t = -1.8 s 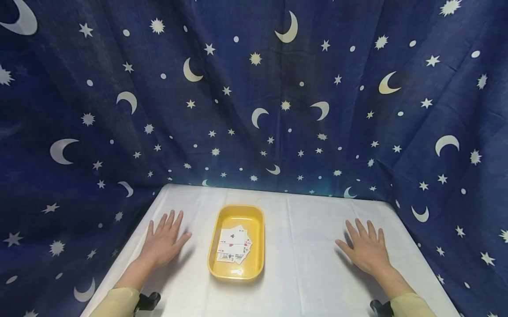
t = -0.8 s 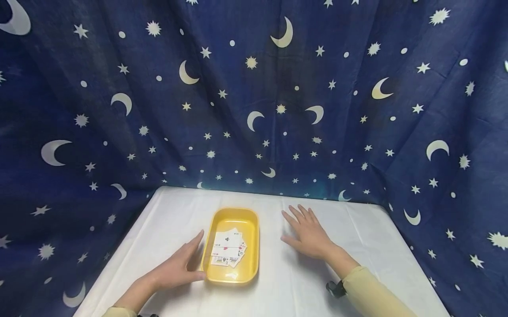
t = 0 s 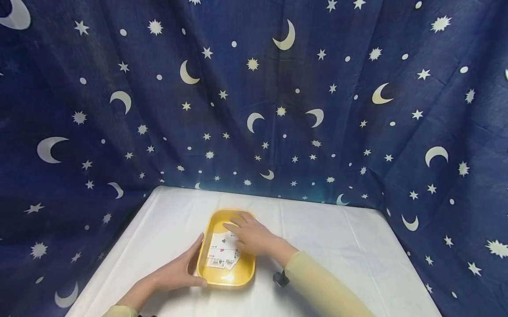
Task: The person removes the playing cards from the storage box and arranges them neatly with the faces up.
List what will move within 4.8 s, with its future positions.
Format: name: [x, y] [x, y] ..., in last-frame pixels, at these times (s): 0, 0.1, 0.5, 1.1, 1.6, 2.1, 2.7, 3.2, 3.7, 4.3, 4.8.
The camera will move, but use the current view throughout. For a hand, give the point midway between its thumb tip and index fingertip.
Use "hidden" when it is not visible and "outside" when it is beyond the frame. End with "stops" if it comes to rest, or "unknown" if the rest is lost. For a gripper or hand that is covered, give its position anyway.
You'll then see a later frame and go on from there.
ace of clubs playing card: [224, 241] [224, 241] [220, 242] [224, 244] [226, 241] [226, 243] [227, 242] [227, 242] [237, 231] [275, 213] [289, 223]
right hand: [229, 235] [228, 238] [222, 244] [226, 254] [231, 251] [230, 253] [230, 254] [229, 253] [237, 235] [277, 214] [292, 224]

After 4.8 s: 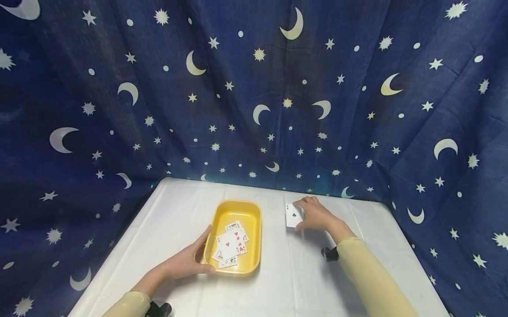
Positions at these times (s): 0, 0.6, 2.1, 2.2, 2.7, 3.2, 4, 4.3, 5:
ace of clubs playing card: [294, 215] [295, 224] stops
right hand: [296, 217] [298, 228] [298, 229] [298, 229] [297, 227] [294, 214] [251, 222] [240, 231] [232, 245]

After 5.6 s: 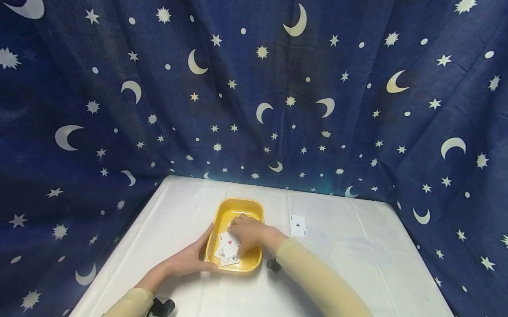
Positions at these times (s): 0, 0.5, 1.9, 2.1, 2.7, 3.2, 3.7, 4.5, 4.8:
ace of hearts playing card: [229, 242] [229, 242] [246, 223] [257, 217] [291, 211] [309, 216] [316, 224] [319, 229] [320, 228]
right hand: [232, 246] [231, 246] [247, 226] [260, 219] [295, 212] [312, 217] [320, 227] [324, 231] [324, 232]

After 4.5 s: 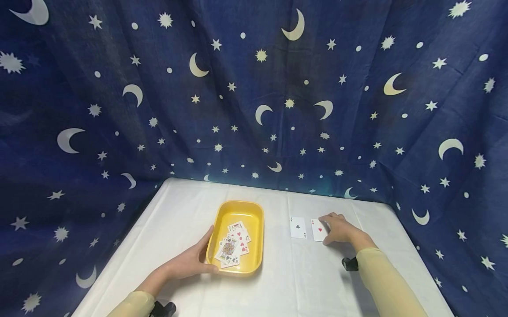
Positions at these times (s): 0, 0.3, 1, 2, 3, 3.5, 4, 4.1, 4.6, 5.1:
right hand: [324, 233] [324, 233] [324, 233] [322, 228] [270, 219] [244, 236] [229, 254] [229, 256] [235, 257] [236, 252]

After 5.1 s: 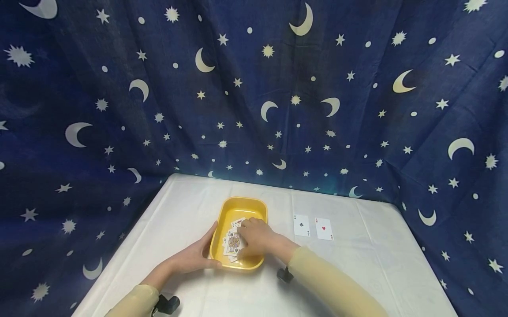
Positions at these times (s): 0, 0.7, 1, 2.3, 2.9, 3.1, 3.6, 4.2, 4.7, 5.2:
jack of spades playing card: [233, 243] [234, 242] [234, 241] [245, 230] [272, 216] [286, 214] [325, 221] [343, 230] [346, 232] [347, 232]
right hand: [240, 248] [236, 247] [237, 247] [245, 233] [273, 218] [287, 216] [327, 224] [349, 234] stops

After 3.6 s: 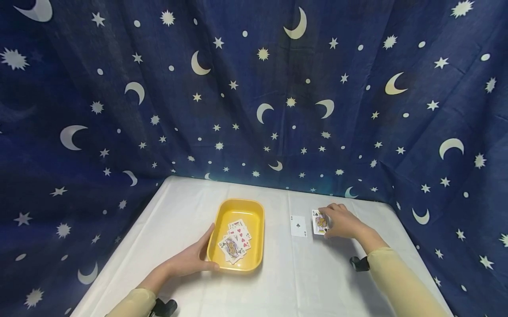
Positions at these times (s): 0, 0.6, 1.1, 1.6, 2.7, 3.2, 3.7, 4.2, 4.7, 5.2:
jack of spades playing card: [321, 221] [339, 230] [342, 232] stops
right hand: [323, 225] [345, 234] [347, 235] [348, 236] [348, 232] [333, 217] [299, 214] [262, 225] [242, 243] [234, 250]

